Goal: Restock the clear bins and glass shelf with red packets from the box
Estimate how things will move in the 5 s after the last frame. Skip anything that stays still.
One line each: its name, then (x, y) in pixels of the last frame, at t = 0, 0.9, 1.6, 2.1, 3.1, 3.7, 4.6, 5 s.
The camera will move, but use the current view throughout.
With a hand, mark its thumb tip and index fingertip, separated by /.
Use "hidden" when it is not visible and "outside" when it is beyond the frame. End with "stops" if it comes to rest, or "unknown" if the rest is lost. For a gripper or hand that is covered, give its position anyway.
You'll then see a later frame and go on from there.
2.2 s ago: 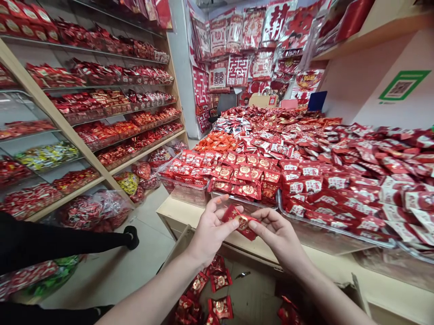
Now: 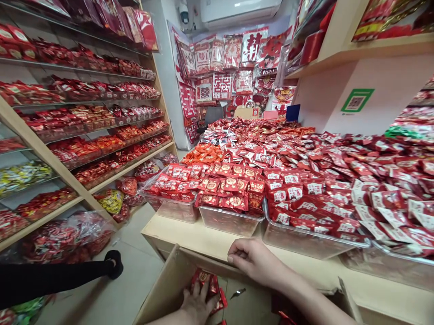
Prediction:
red candy packet with gold emblem: hidden hidden (227, 235) (225, 239) (229, 246) (225, 246) stops
red candy packet with gold emblem: hidden hidden (219, 258) (216, 263) (215, 274) (214, 278) stops
left hand: outside/(219, 301) (220, 297)/(224, 300) (221, 234)/(225, 229) (222, 241)/(224, 238) (224, 247)/(228, 251) (226, 252)/(231, 247) (226, 255)/(231, 250) (227, 256)/(232, 251)
right hand: (232, 258)/(229, 263) (230, 266)/(229, 266) (234, 238)/(237, 242) (231, 237)/(235, 245) (230, 241)/(233, 246) (227, 244)/(231, 247) (226, 250)/(232, 251) (227, 251)/(231, 251)

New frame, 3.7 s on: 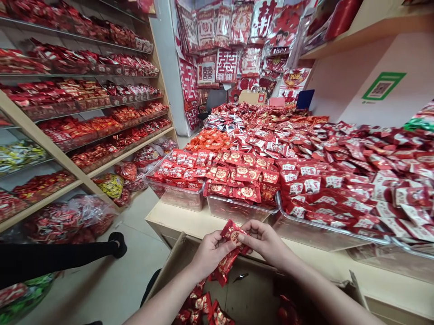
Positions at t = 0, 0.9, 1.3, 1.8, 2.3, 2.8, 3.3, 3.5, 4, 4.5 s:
red candy packet with gold emblem: (235, 236) (234, 238) (234, 239) (234, 239) (234, 238) (234, 238) (236, 235) (237, 235) (240, 230) (235, 224)
red candy packet with gold emblem: (224, 266) (225, 268) (226, 269) (226, 269) (226, 269) (226, 269) (226, 267) (225, 268) (229, 267) (234, 259)
left hand: (236, 242)/(240, 236) (236, 245)/(240, 238) (237, 245)/(241, 240) (237, 245)/(241, 240) (236, 244)/(241, 240) (236, 245)/(239, 242) (235, 241)/(234, 250) (234, 240)/(233, 248) (241, 239)/(233, 227) (237, 232)/(234, 221)
right hand: (239, 235)/(241, 237) (237, 240)/(242, 240) (238, 240)/(241, 241) (237, 240)/(241, 241) (237, 240)/(241, 240) (237, 240)/(241, 240) (240, 239)/(246, 239) (240, 240)/(246, 238) (247, 230)/(249, 235) (237, 255)/(233, 237)

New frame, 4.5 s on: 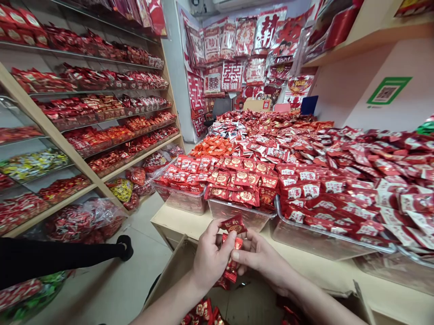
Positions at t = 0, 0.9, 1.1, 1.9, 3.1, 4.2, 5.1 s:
red candy packet with gold emblem: (233, 226) (220, 172) (223, 174) (214, 176) stops
red candy packet with gold emblem: (231, 260) (234, 246) (234, 248) (234, 244) (233, 228) (230, 227) (225, 209)
left hand: (235, 234)/(233, 223) (220, 174)/(215, 166) (225, 173)/(222, 168) (229, 189)/(231, 188) (230, 231)/(224, 216) (232, 227)/(225, 207) (224, 207)/(217, 193)
right hand: (233, 255)/(232, 239) (232, 254)/(232, 242) (232, 256)/(232, 245) (234, 252)/(233, 241) (239, 241)/(243, 242) (244, 231)/(245, 236) (237, 240)/(243, 252)

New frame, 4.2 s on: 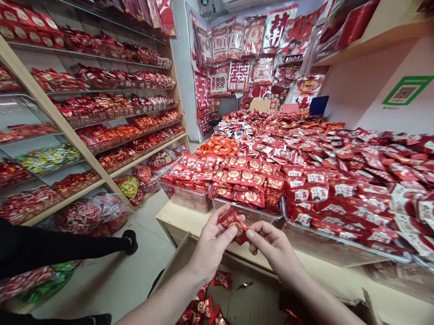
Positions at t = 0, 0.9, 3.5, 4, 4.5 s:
red candy packet with gold emblem: (234, 226) (229, 207) hidden hidden hidden
left hand: (236, 225)/(230, 206) (228, 205)/(222, 191) unknown
right hand: (248, 230)/(249, 235) (241, 238)/(247, 251) (239, 266)/(237, 265) (240, 268)/(238, 265) (239, 262)/(237, 255)

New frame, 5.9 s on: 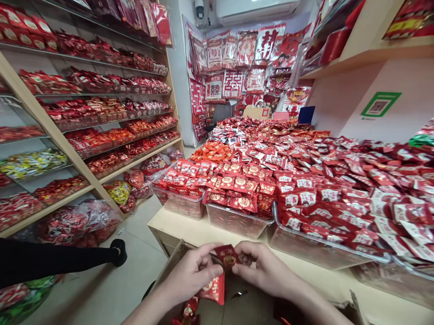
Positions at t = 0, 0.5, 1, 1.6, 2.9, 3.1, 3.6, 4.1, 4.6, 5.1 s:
red candy packet with gold emblem: (228, 259) (234, 248) (222, 234) (220, 228) (217, 184) (230, 160) (240, 165) (242, 169) hidden hidden
red candy packet with gold emblem: (212, 287) (223, 285) (221, 258) (247, 255) (251, 278) (246, 274) (243, 262) (245, 266) (245, 265) (248, 268)
left hand: (222, 267)/(223, 256) (233, 261)/(241, 255) (219, 239)/(223, 238) (215, 230)/(220, 236) (213, 189)/(210, 182) (228, 163)/(224, 157) (242, 164)/(235, 164) (244, 165)/(235, 166) (254, 168)/(253, 164) (263, 170)/(261, 167)
right hand: (233, 267)/(233, 266) (236, 257)/(238, 257) (230, 263)/(231, 251) (245, 246)/(249, 242) (233, 253)/(232, 261) (231, 258)/(229, 263) (230, 258)/(226, 262) (232, 258)/(227, 261) (233, 257)/(228, 260) (235, 251)/(231, 257)

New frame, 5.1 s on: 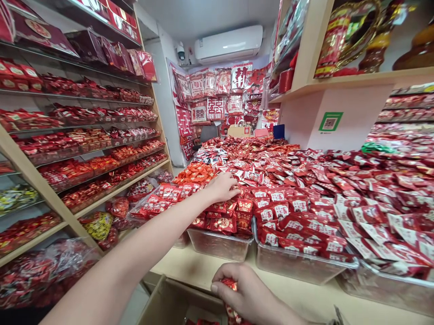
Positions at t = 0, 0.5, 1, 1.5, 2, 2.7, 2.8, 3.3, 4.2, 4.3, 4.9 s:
red candy packet with gold emblem: (231, 302) (238, 283) (237, 289) (237, 292) (237, 294) (231, 263) (231, 263) (223, 267) (215, 271) (214, 273) (221, 194)
left hand: (241, 190)/(240, 186) (220, 231)/(224, 226) (230, 215)/(234, 211) (233, 202)/(236, 201) (235, 192)/(233, 189) (234, 271)/(233, 254) (232, 269)/(231, 255) (221, 267)/(226, 264) (217, 270)/(214, 244) (216, 273)/(215, 247) (220, 198)/(218, 194)
right hand: (216, 283)/(213, 290) (230, 251)/(232, 260) (227, 255)/(227, 265) (225, 258)/(225, 268) (224, 260)/(224, 270) (237, 244)/(235, 247) (236, 246)/(237, 254) (228, 259)/(228, 266) (224, 271)/(226, 271) (224, 273)/(225, 274) (217, 285)/(216, 293)

